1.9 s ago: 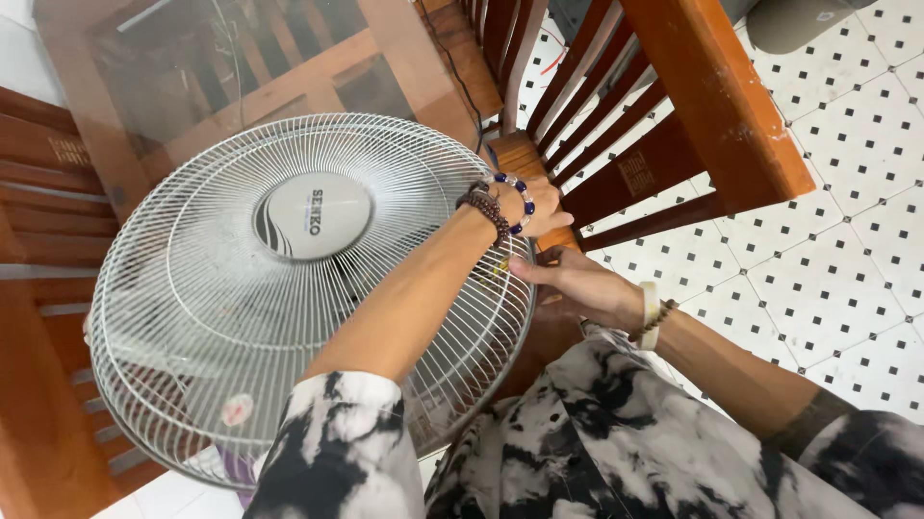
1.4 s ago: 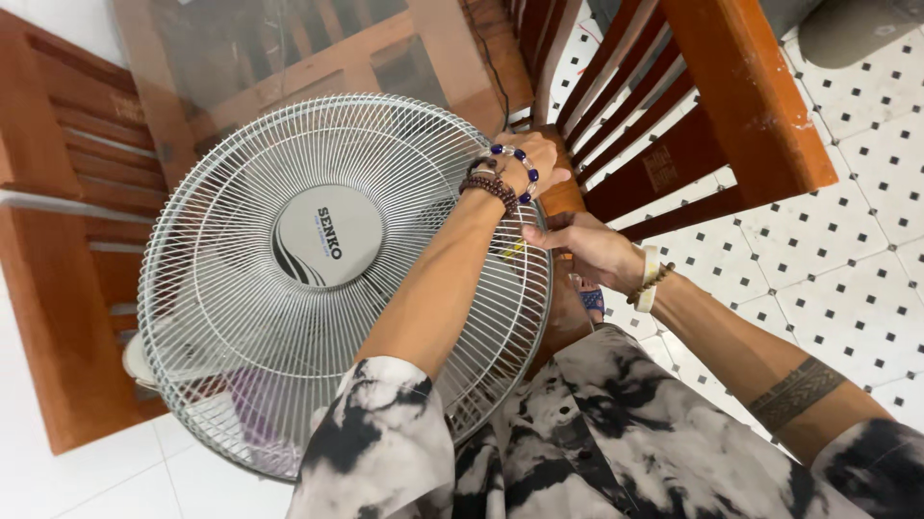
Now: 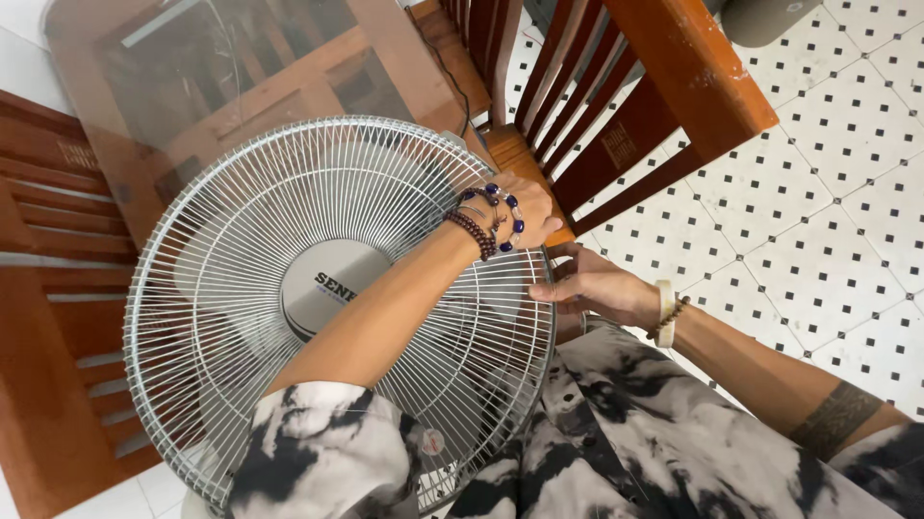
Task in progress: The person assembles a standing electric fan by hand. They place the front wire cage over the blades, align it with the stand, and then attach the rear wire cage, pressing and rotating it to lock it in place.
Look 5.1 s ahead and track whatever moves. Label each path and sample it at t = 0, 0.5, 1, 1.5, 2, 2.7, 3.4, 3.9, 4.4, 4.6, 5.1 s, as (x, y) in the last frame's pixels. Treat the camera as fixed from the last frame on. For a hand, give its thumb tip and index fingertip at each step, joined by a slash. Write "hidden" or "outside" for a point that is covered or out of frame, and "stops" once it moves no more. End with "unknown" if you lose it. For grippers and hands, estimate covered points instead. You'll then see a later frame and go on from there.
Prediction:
round wire fan cage with SENKO badge: (339, 306) (343, 305) (340, 306) (345, 303) (339, 304) (349, 306) (350, 309) (347, 319) (346, 321) (364, 310) (383, 302)
left hand: (560, 224)/(527, 227) (559, 217)/(529, 230) (553, 213)/(526, 223) (582, 282)/(548, 282) (573, 270)/(542, 275) (510, 167)/(491, 167) (492, 134)/(478, 140) (423, 112)/(411, 131) (362, 118)/(362, 119) (233, 168)/(219, 169) (131, 251)/(155, 280)
right hand: (531, 293)/(535, 258) (529, 289)/(543, 267) (530, 306)/(544, 284) (526, 334)/(547, 291) (525, 332)/(549, 300) (523, 378)/(561, 337) (494, 195)/(504, 175) (480, 212)/(483, 200) (401, 144)/(413, 138) (364, 133)/(384, 132) (333, 124)/(370, 133)

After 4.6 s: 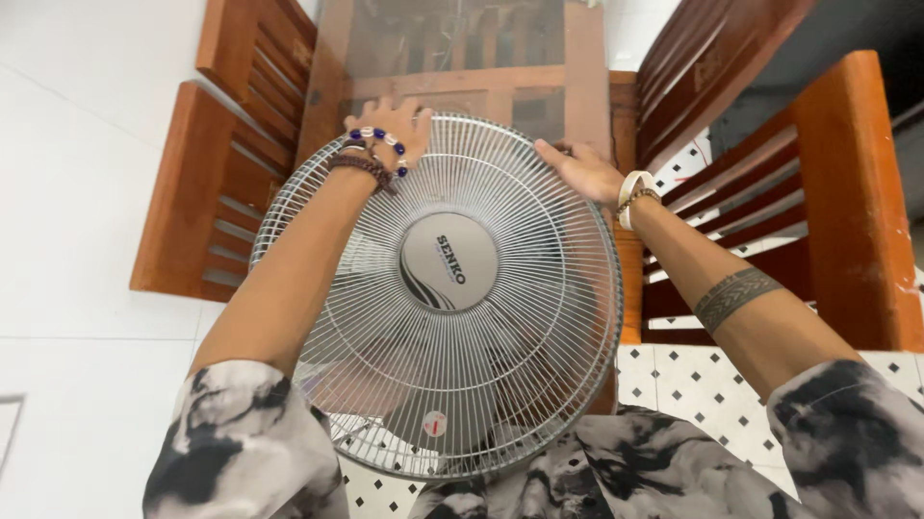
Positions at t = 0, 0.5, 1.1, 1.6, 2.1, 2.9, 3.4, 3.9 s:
round wire fan cage with SENKO badge: (443, 281) (459, 285) (435, 285) (438, 331) (446, 321) (438, 304) (411, 280) (421, 290)
left hand: (425, 114)/(412, 109) (316, 131)/(313, 161) (295, 263)/(262, 243) (320, 455)/(299, 475) (320, 448)/(320, 461) (481, 447)/(448, 474) (454, 436)/(434, 465) (462, 441)/(437, 442)
right hand: (540, 146)/(551, 154) (518, 124)/(538, 148) (439, 190)/(445, 151) (283, 429)/(260, 415) (280, 466)/(288, 445) (446, 370)/(408, 305) (556, 359)/(594, 305) (575, 353)/(577, 348)

